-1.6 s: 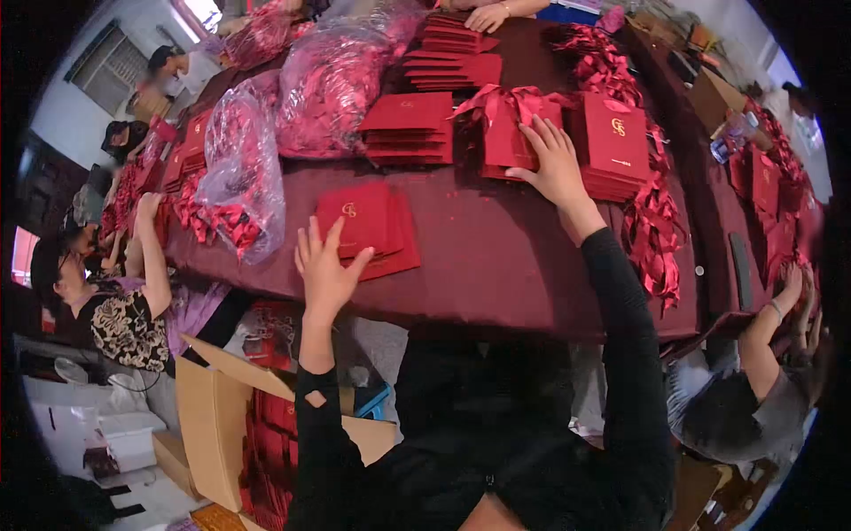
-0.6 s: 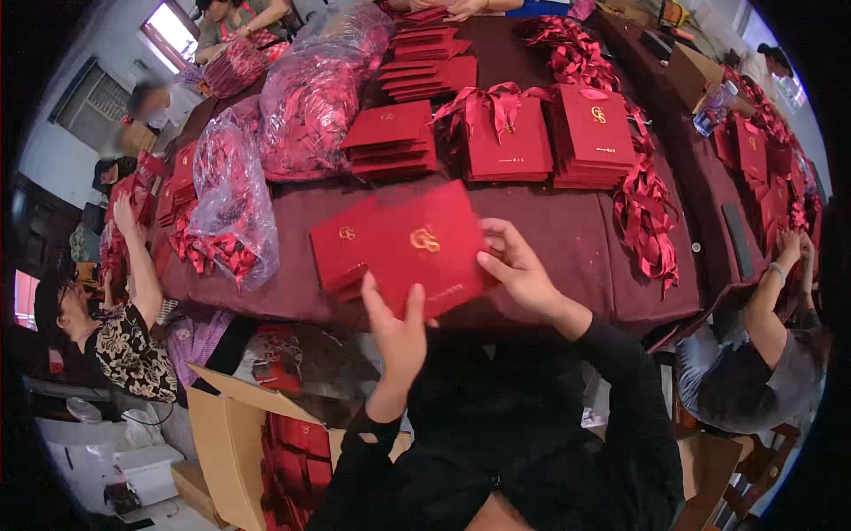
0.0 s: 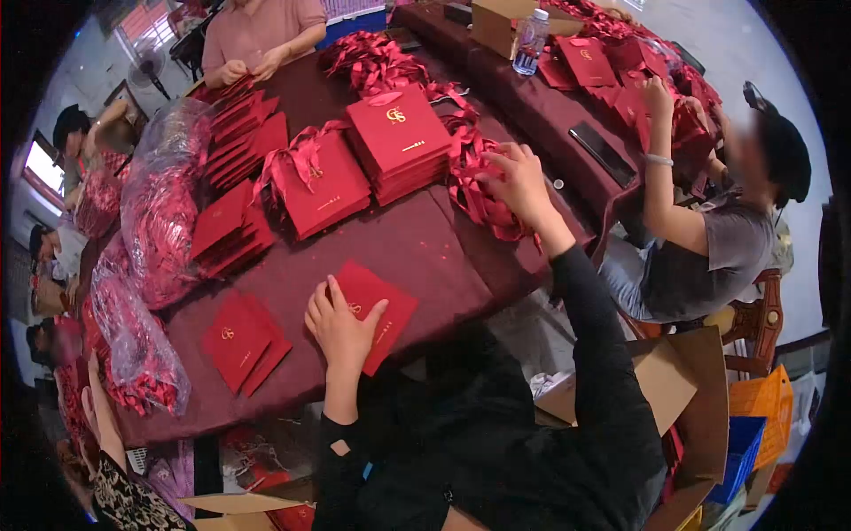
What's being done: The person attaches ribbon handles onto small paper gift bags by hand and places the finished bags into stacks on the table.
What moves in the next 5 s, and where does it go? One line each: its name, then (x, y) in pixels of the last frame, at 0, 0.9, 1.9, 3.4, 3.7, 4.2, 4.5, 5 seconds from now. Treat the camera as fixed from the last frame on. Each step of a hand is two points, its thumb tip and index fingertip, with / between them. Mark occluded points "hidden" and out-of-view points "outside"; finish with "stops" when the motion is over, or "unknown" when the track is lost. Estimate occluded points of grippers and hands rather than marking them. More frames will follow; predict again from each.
red paper gift bag with gold logo: (368, 313) (361, 321) (366, 333) (377, 339) (380, 337) (367, 317) stops
red satin ribbon: hidden (410, 307) (391, 319) (332, 307) (330, 308) (367, 316) (343, 309) (349, 306)
left hand: (380, 304)/(327, 275) (326, 307)/(314, 299) (336, 314)/(332, 300) (289, 300)/(288, 299) (334, 350)/(316, 343) (337, 333)/(320, 333) (327, 334)/(319, 331) (323, 341)/(319, 335)
right hand: (483, 175)/(489, 157) (403, 334)/(412, 332) (348, 305)/(348, 299) (349, 321)/(354, 306) (348, 320)/(353, 305) (446, 358)/(444, 364) (387, 307)/(380, 323) (348, 336)/(344, 335)

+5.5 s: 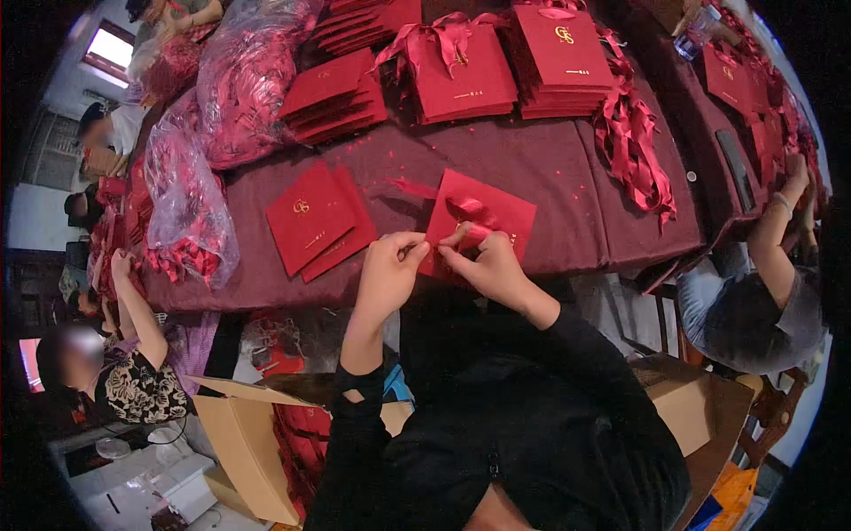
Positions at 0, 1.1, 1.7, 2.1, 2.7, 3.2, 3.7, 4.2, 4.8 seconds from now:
red satin ribbon: (471, 212) (465, 214) (468, 217) (471, 218) (472, 220) (457, 230) (435, 232) (435, 238) (412, 249)
left hand: (425, 243)/(420, 235) (438, 273)/(445, 257) (416, 269)/(419, 265) (440, 275)/(438, 260) (443, 275)/(443, 266) (366, 267)/(364, 262) (403, 239)/(395, 242) (399, 222)/(399, 218) (342, 232)/(340, 218)
right hand: (444, 251)/(448, 247) (458, 263)/(461, 255) (457, 265)/(474, 259) (463, 252)/(473, 256) (458, 274)/(468, 263) (472, 238)/(480, 222) (467, 246)/(469, 218) (465, 252)/(460, 216) (451, 271)/(445, 230)

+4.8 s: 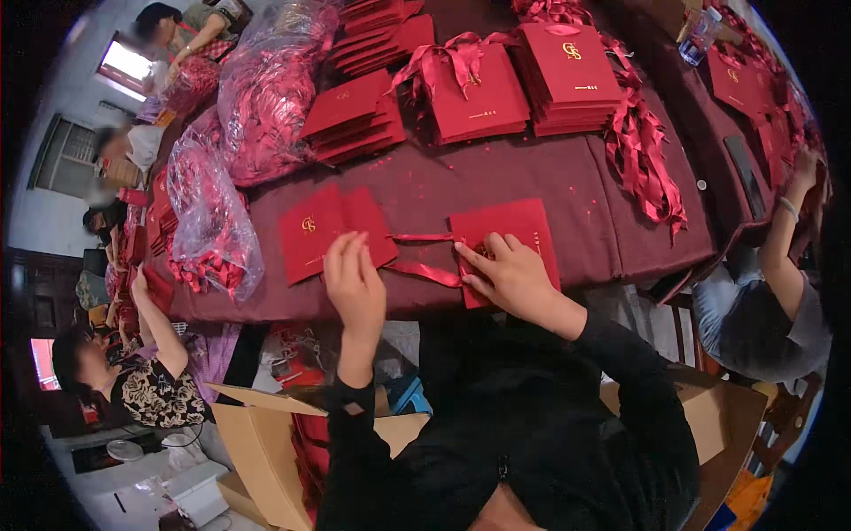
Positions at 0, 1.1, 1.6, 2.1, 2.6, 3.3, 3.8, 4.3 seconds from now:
red paper gift bag with gold logo: (505, 250) (500, 258) (500, 263) (495, 267) (490, 271) (490, 271) (488, 271) (496, 277)
red satin ribbon: (431, 265) (436, 206) (428, 214) (426, 219) (423, 218) (425, 219) (423, 220) (427, 226)
red satin ribbon: hidden (633, 149) (554, 205) (583, 224) (575, 251) (575, 249) stops
left hand: (364, 249)/(362, 236) (492, 235)/(463, 198) (486, 241)/(466, 213) (466, 238)/(452, 223) (464, 236)/(458, 224) (463, 235)/(455, 222) (461, 238)/(456, 221) (455, 240)/(466, 223)
right hand: (468, 287)/(462, 247) (631, 139)/(639, 146) (581, 215)/(561, 193) (509, 224)/(510, 214) (495, 263)/(494, 250) (482, 240)/(484, 231) (476, 230)/(481, 226) (487, 233)/(490, 228)

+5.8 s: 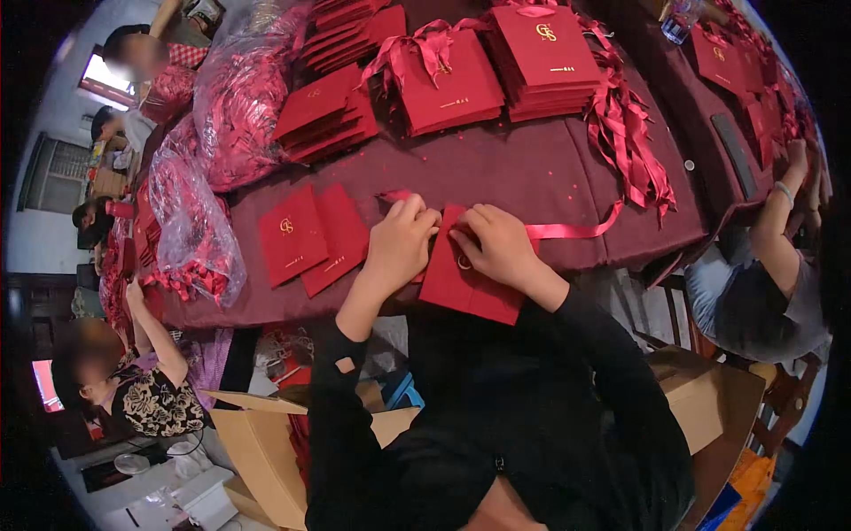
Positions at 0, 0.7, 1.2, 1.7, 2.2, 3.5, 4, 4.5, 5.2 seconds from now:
red paper gift bag with gold logo: (476, 268) (478, 266) (478, 252) (488, 245) (488, 244) (493, 234) (495, 236) (483, 248) (443, 79)
red satin ribbon: (396, 199) (403, 274) (398, 248) (397, 241) (396, 244) (406, 204) (411, 205) (404, 212) (417, 35)
red satin ribbon: (552, 231) (466, 224) (456, 213) (478, 233) (484, 218) (471, 225) (444, 247) (429, 250) (428, 38)
left hand: (433, 229)/(434, 222) (372, 212)/(374, 200) (447, 267)/(422, 246) (446, 257)/(422, 238) (431, 260)/(428, 248) (433, 260)/(438, 249) (391, 256)/(390, 252) (346, 260)/(343, 255) (417, 91)/(386, 86)
right hand: (456, 236)/(468, 226) (459, 235)/(471, 230) (487, 229)/(496, 213) (520, 276)/(513, 287) (459, 254)/(468, 254) (451, 260)/(456, 246) (451, 267)/(473, 256) (473, 310)/(476, 241) (467, 65)/(480, 35)

